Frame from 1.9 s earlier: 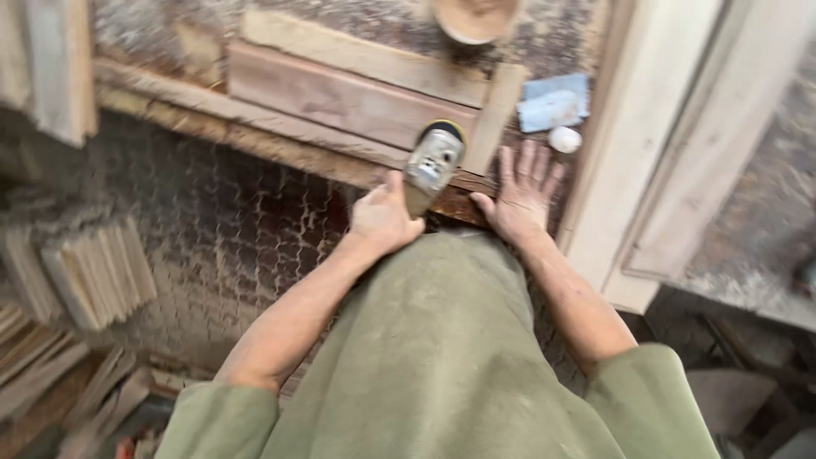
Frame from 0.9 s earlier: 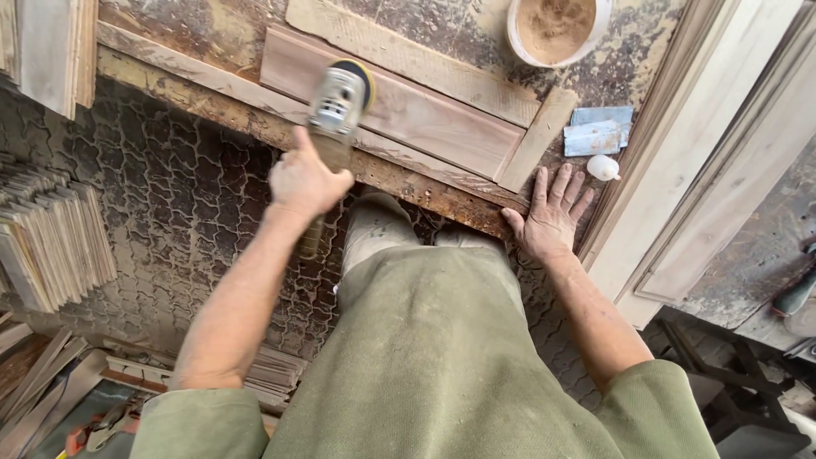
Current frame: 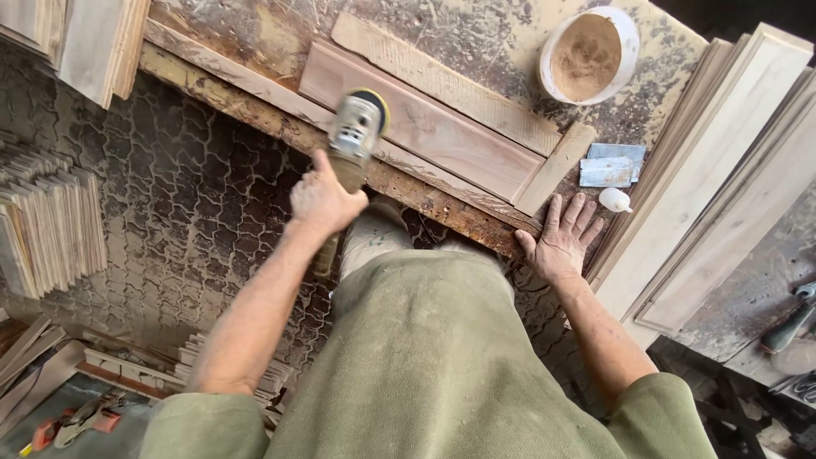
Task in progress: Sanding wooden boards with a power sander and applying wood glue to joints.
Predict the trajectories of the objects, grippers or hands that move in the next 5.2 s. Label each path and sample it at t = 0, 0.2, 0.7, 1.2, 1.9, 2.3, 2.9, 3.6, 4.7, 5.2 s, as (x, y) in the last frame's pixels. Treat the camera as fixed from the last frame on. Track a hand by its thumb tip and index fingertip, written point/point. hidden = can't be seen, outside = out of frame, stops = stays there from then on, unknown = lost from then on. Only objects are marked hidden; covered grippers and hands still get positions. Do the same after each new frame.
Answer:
power sander with yellow disc: (348, 163) (395, 178) (324, 156) (464, 218) (427, 184) (325, 121) (484, 197) (170, 104) (73, 250) (51, 230)
pinkish wooden board: (421, 124) (421, 124) (421, 124) (421, 124) (421, 124) (421, 124) (421, 124) (382, 109) outside outside
left hand: (361, 193)/(326, 159) (386, 213)/(364, 180) (338, 188)/(302, 159) (441, 252)/(432, 211) (415, 220)/(395, 181) (347, 157)/(304, 119) (462, 228)/(452, 186) (204, 135)/(167, 117) (74, 260)/(89, 244) (72, 243)/(71, 219)
right hand: (516, 234)/(557, 195) (516, 233)/(559, 193) (515, 232)/(558, 193) (514, 232)/(558, 191) (516, 229)/(558, 190) (514, 229)/(556, 190) (508, 227)/(549, 188) (364, 133)/(370, 89) outside (158, 81)/(180, 83)

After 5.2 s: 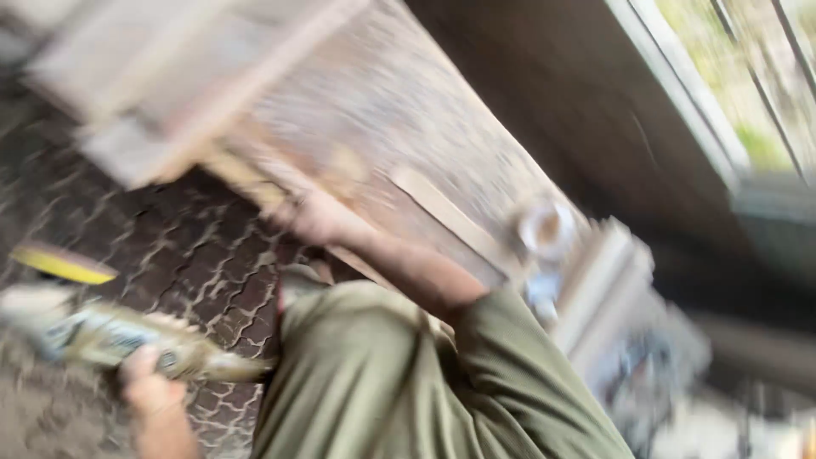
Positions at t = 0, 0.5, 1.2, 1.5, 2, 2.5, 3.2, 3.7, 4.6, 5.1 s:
power sander with yellow disc: (121, 338) (224, 282) (329, 305) (317, 327) (295, 329) (371, 244) (444, 275) (388, 224) (480, 289) (501, 302)
pinkish wooden board with knot: (611, 300) (608, 298) (630, 289) (460, 238) (423, 233) (458, 242) (464, 242) stops
left hand: (153, 354)/(143, 324) (219, 292)/(224, 280) (345, 314)/(325, 291) (346, 336)/(307, 315) (324, 335)/(284, 318) (387, 270)/(362, 247) (443, 303)/(425, 266) (402, 253)/(373, 221) (474, 317)/(463, 285) (488, 328)/(480, 300)
right hand: (292, 194)/(299, 195) (584, 319)/(594, 318) (618, 349)/(614, 370) (512, 299)/(527, 302) (465, 260)/(483, 255) (457, 271)/(471, 245) (494, 314)/(517, 298) (482, 327)/(514, 299) (485, 318)/(515, 295) (495, 307)/(518, 295)

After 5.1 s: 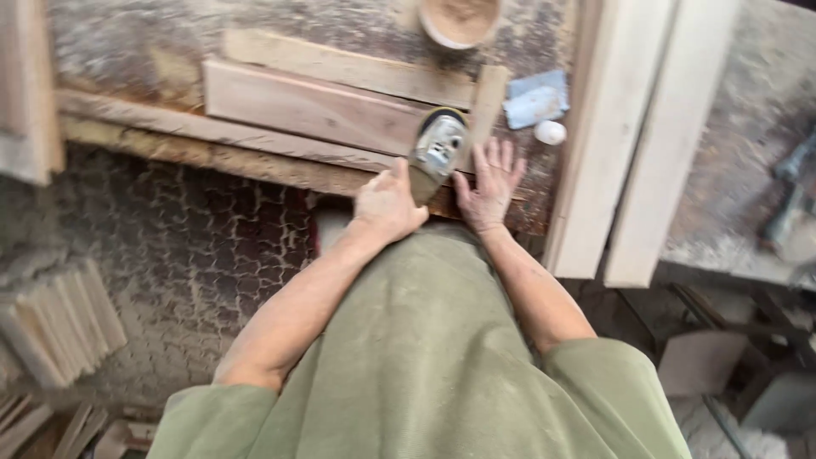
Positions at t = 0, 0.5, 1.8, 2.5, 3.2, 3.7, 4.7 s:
power sander with yellow disc: (428, 168) (214, 145) (249, 158) (363, 181) (363, 183) (309, 182) (52, 339)
pinkish wooden board with knot: (334, 110) (334, 110) (334, 110) (334, 110) (334, 110) (334, 110) (162, 164)
left hand: (417, 208)/(397, 176) (248, 170)/(198, 152) (277, 187)/(230, 168) (363, 219)/(337, 192) (365, 221)/(335, 187) (320, 217)/(288, 196) (71, 346)/(56, 338)
right hand: (450, 174)/(471, 146) (448, 175)/(462, 148) (460, 130)/(471, 127) (473, 126)/(485, 121) (477, 126)/(489, 125) (467, 124)/(479, 122) (216, 160)/(241, 150)

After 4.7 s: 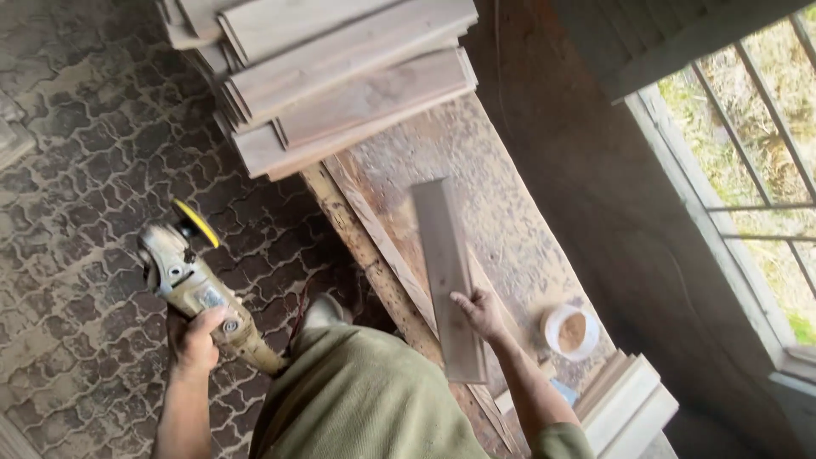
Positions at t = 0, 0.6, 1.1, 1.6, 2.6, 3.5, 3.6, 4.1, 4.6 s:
power sander with yellow disc: (204, 296) (105, 387) hidden hidden (324, 307) (317, 345) (321, 324) (305, 328) (296, 336)
pinkish wooden board with knot: (449, 280) (353, 87) (402, 150) stops
long pale wooden board: (621, 405) (621, 405) (621, 405) (584, 393) (603, 425) (601, 426) (602, 434) (645, 436) (458, 278)
left hand: (215, 318)/(206, 297) (136, 391)/(87, 364) unknown
right hand: (453, 296)/(460, 298) (352, 126)/(353, 126) (488, 377)/(487, 363) (551, 435)/(578, 445) (560, 398)/(568, 402) (563, 411)/(607, 437) (565, 424)/(608, 458) outside/(625, 456) (451, 315)/(465, 282)

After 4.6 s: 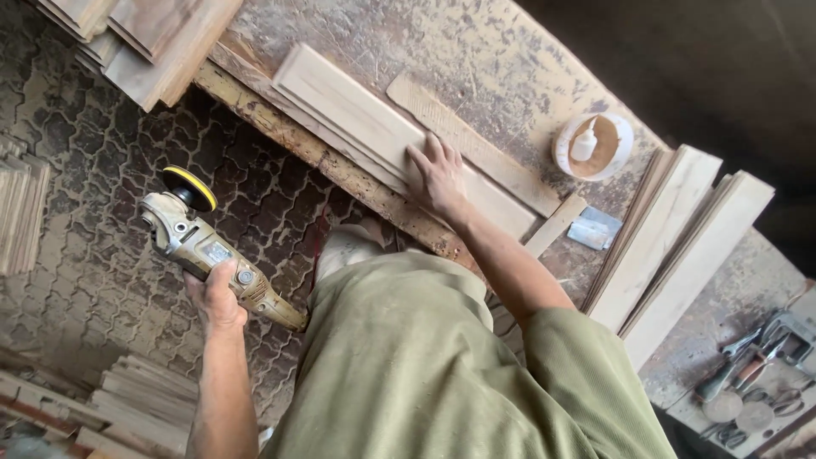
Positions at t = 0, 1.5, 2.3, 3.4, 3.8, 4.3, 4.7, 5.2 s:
power sander with yellow disc: (217, 258) (434, 206) (381, 156) (437, 234) (496, 281) (322, 137) (489, 241) (338, 171)
long pale wooden board: (408, 147) (440, 160) stops
left hand: (238, 253)/(207, 243) (435, 235)/(415, 197) (391, 193)/(360, 155) (446, 268)/(422, 231) (482, 309)/(467, 273) (348, 171)/(302, 138) (471, 265)/(458, 232) (357, 206)/(314, 174)
right hand: (412, 189)/(409, 147) (516, 262)/(536, 245) (537, 254)/(572, 254) (578, 247)/(579, 255) (572, 249)/(576, 258) (554, 240)/(576, 257) (549, 231)/(570, 251) (554, 237)/(572, 254)

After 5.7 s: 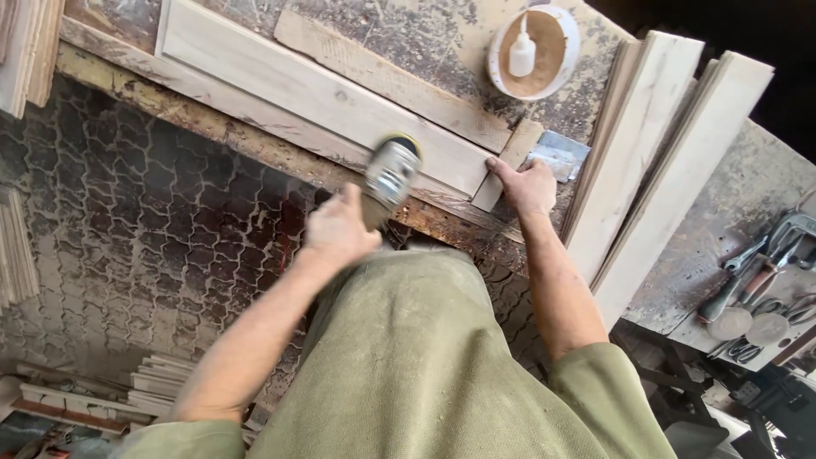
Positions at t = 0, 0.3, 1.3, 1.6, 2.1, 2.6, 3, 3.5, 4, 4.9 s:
power sander with yellow disc: (381, 198) (412, 209) outside outside outside outside (29, 286) (87, 349) (211, 312) (126, 304)
long pale wooden board: (329, 99) (329, 99) (304, 121) (252, 116) outside outside stops
long pale wooden board: (631, 159) (631, 159) (631, 159) (631, 159) (631, 159) (631, 159) (631, 159) (631, 159) (637, 180) (399, 172)
left hand: (373, 233)/(347, 191) (394, 243)/(380, 210) outside outside outside outside (52, 289)/(55, 276) (99, 359)/(133, 312) (208, 329)/(208, 264) (162, 321)/(136, 279)
right hand: (486, 162)/(515, 178) (491, 159)/(520, 175) (243, 101)/(274, 89) (242, 114)/(278, 113) outside (33, 280)/(35, 230) (112, 337)/(131, 295) (383, 237)/(389, 227) (585, 252)/(643, 229) (427, 212)/(420, 184)

